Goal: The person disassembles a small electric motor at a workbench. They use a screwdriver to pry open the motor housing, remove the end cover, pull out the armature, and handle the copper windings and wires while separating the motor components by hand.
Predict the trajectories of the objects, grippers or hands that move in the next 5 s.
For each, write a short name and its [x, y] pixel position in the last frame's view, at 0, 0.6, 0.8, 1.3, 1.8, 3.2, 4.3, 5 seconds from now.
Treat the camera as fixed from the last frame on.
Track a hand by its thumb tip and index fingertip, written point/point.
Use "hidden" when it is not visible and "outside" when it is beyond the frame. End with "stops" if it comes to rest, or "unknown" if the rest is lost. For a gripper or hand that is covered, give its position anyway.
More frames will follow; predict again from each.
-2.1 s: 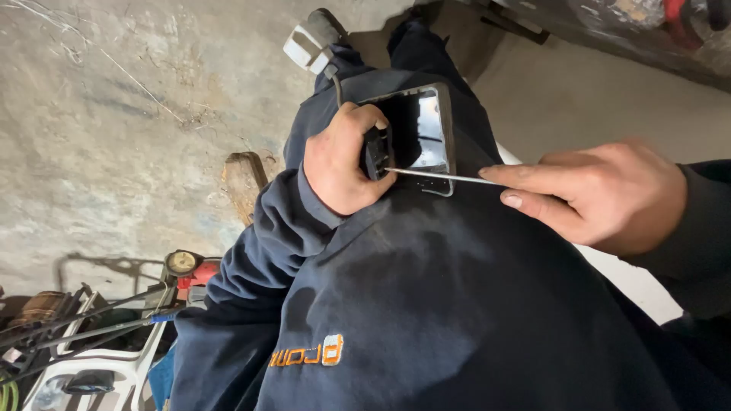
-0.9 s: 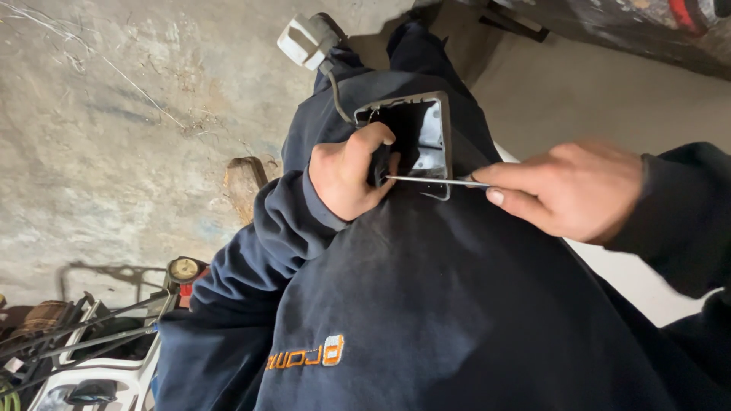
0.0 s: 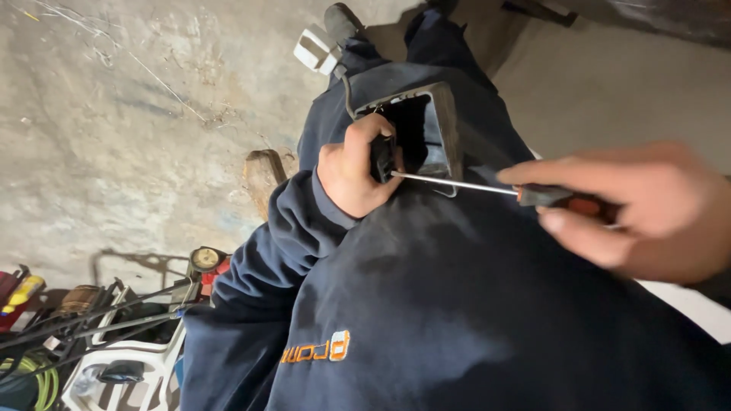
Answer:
screwdriver with black and orange handle: [516, 193] [516, 191] [517, 186] [521, 185] [543, 175] [528, 183] [526, 184] [514, 179]
short power cord with white plug: [318, 54] [323, 46] [319, 47] [322, 44] [319, 40] [324, 42] [338, 43] [337, 42]
left hand: [398, 156]/[382, 124] [398, 158]/[380, 128] [396, 156]/[373, 128] [395, 160]/[375, 128] [396, 162]/[378, 131] [399, 164]/[397, 132] stops
right hand: [537, 216]/[504, 174] [550, 223]/[522, 189] [561, 199]/[539, 160] [590, 210]/[586, 145] [613, 185]/[602, 151] [550, 208]/[544, 184] [551, 194]/[554, 174] [518, 190]/[546, 146]

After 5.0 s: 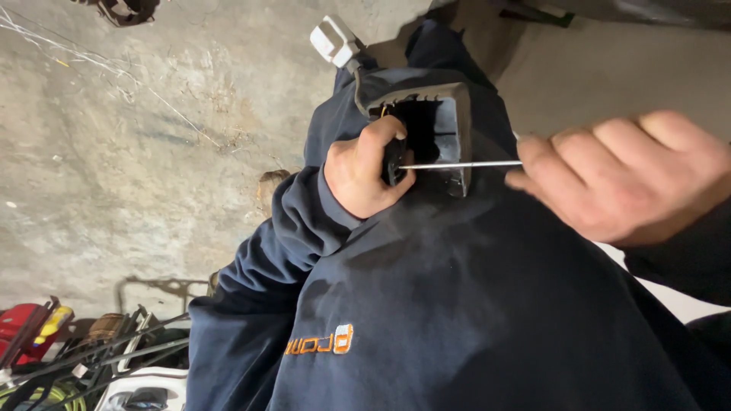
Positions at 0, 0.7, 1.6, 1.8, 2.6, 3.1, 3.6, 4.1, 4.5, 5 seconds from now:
screwdriver with black and orange handle: [514, 163] [502, 150] [498, 123] [527, 120] outside outside outside [679, 160] [453, 201] [391, 148]
small black switch block: [394, 161] [392, 162] [393, 189] [362, 197] [384, 128] [378, 107] [359, 165] [322, 248] [281, 174] [223, 118]
dark grey plastic motor end cover: [429, 135] [431, 138] [436, 135] [451, 143] outside [676, 24] [674, 31] [593, 106] outside outside
short power cord with white plug: [336, 43] [339, 53] [318, 68] [335, 77] outside outside outside stops
left hand: [407, 160]/[400, 125] [417, 162]/[392, 130] [410, 200]/[412, 187] [397, 217]/[364, 176] [428, 188]/[398, 40] [285, 128]/[427, 52] [352, 248]/[373, 87] [269, 293]/[363, 200] [263, 191]/[288, 159] [210, 118]/[232, 120]
right hand: [519, 174]/[544, 128] [516, 138]/[516, 118] [457, 132]/[452, 86] [479, 110]/[477, 79] outside outside outside [615, 132]/[621, 96] [423, 210]/[410, 184] [372, 173]/[364, 158]

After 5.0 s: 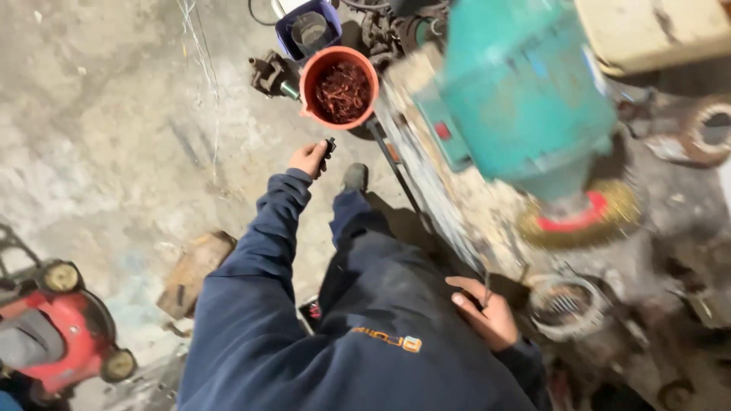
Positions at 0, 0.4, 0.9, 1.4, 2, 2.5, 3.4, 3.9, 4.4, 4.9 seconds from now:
screwdriver with black and orange handle: [484, 297] [491, 280] [490, 283] [488, 300] [572, 342] [625, 390] [634, 401] outside [658, 404] [644, 382]
small black switch block: [328, 150] [292, 42] hidden hidden hidden hidden hidden hidden hidden hidden
dark grey plastic motor end cover: [630, 349] [630, 349] [630, 349] [630, 349] [630, 349] [578, 343] [580, 372] [575, 386] [600, 374] [582, 364]
short power cord with white plug: [565, 291] [565, 291] [565, 291] [565, 291] [565, 291] [565, 291] [613, 289] [589, 299] [571, 307] [576, 313]
left hand: [324, 141]/[328, 155] [308, 41]/[298, 34] [406, 212]/[404, 203] [463, 241]/[461, 230] [505, 308]/[509, 303] [560, 333]/[586, 326] [614, 357]/[619, 356] [584, 351]/[594, 345] [562, 365]/[561, 340] [575, 370]/[580, 320]
right hand: [456, 297]/[450, 283] [467, 284]/[465, 270] [467, 280]/[463, 269] [487, 307]/[473, 299] [566, 350]/[569, 342] [616, 371]/[625, 373] [627, 389]/[628, 397] [627, 396]/outside [640, 389]/[645, 384] [630, 368]/[644, 355]

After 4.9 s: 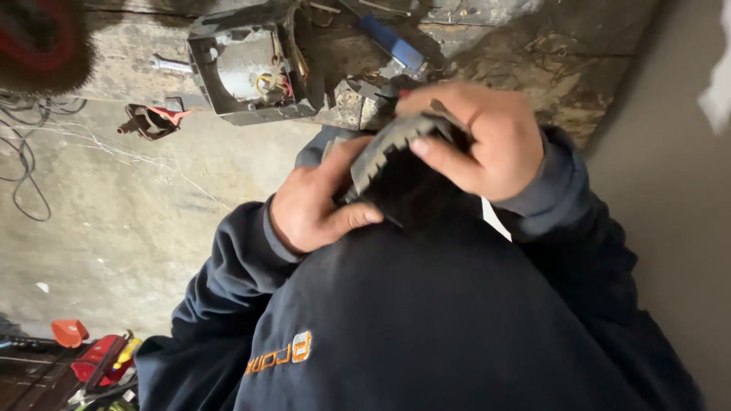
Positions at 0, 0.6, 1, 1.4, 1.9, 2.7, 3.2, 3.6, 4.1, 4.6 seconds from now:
screwdriver with black and orange handle: [455, 121] [390, 209] [374, 194] [381, 202] [385, 195] [391, 198] [431, 171] [436, 146] [516, 29] [365, 143]
dark grey plastic motor end cover: [408, 171] [394, 155] [397, 155] [401, 161] [393, 163] [394, 174] [386, 181] [407, 166] [463, 77] [466, 81]
short power cord with white plug: [333, 151] [308, 156] [300, 156] [296, 154] [301, 154] [304, 151] [299, 154] [296, 159] [268, 175] [241, 186]
left hand: [378, 213]/[363, 132] [370, 201]/[362, 156] [363, 201]/[361, 172] [360, 204]/[362, 171] [360, 208]/[363, 166] [354, 210]/[366, 155] [356, 218]/[361, 151] [341, 198]/[348, 187] [252, 226]/[270, 191] [119, 305]/[142, 286]
right hand: [414, 138]/[412, 99] [406, 185]/[372, 168] [401, 173]/[400, 173] [410, 172]/[418, 186] [403, 185]/[389, 156] [403, 203]/[401, 184] [410, 165]/[431, 145] [448, 126]/[476, 152] [495, 42]/[517, 46] [353, 162]/[340, 132]

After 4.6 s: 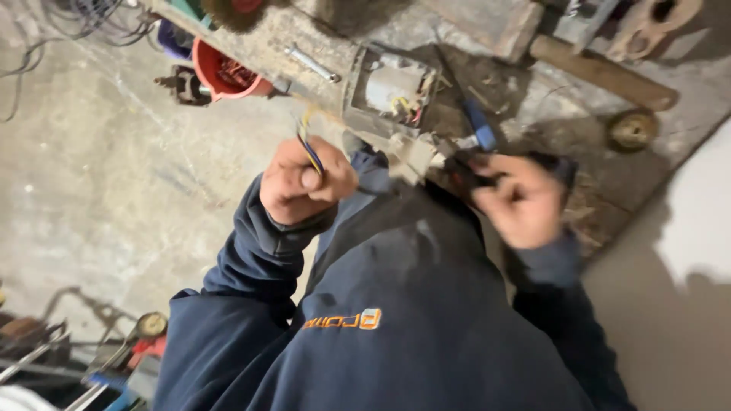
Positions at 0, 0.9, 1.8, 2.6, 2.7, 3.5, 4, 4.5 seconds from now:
screwdriver with black and orange handle: [503, 183] [499, 110] outside outside outside outside [428, 95] [395, 169]
short power cord with white plug: [405, 160] [443, 72] outside outside outside outside outside hidden
left hand: [310, 177]/[337, 174] [281, 112]/[284, 66] [295, 171]/[323, 148] [295, 164]/[320, 141] [299, 161]/[321, 138] [315, 167]/[335, 147] [358, 171]/[388, 119] [397, 190]/[406, 191]
right hand: [483, 191]/[487, 167] [439, 97]/[480, 54] outside outside outside outside [400, 87]/[378, 90] [660, 330]/outside

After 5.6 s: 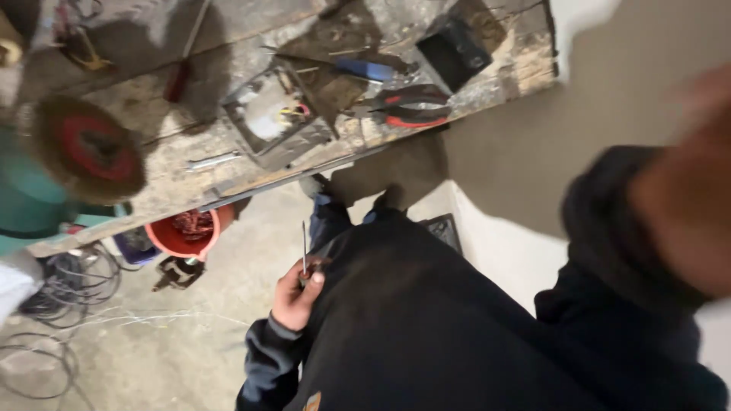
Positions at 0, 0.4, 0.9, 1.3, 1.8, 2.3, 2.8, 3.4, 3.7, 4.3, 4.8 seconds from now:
screwdriver with black and orange handle: [305, 269] [360, 251] [470, 196] [440, 168] [438, 143] [415, 148] [408, 145] [385, 144] stops
dark grey plastic motor end cover: [453, 54] [453, 54] [453, 54] [453, 54] [453, 54] [453, 54] [453, 54] [453, 54] [503, 105] [406, 200] [348, 227]
electric motor in grey housing: [274, 116] [274, 116] [274, 116] [309, 203] [318, 208] [334, 185] [340, 179] [341, 151] [340, 154] [312, 172] [312, 172]
left hand: [320, 275]/[323, 264] [359, 263]/[374, 225] [343, 253]/[334, 230] [344, 207]/[321, 200] [313, 195]/[305, 181] [367, 185]/[355, 173] [355, 185]/[354, 173] [393, 178]/[392, 156] [407, 184]/[409, 166] [408, 231]/[371, 151] [379, 240]/[342, 202]
right hand: [480, 153]/[483, 145] [360, 269]/[357, 237] [452, 207]/[450, 188] [441, 194]/[437, 179] [442, 175]/[436, 160] [420, 174]/[420, 150] [415, 162]/[416, 141] [479, 141]/[497, 121] [488, 146]/[528, 86] [468, 193]/[412, 148] [378, 201]/[401, 182]

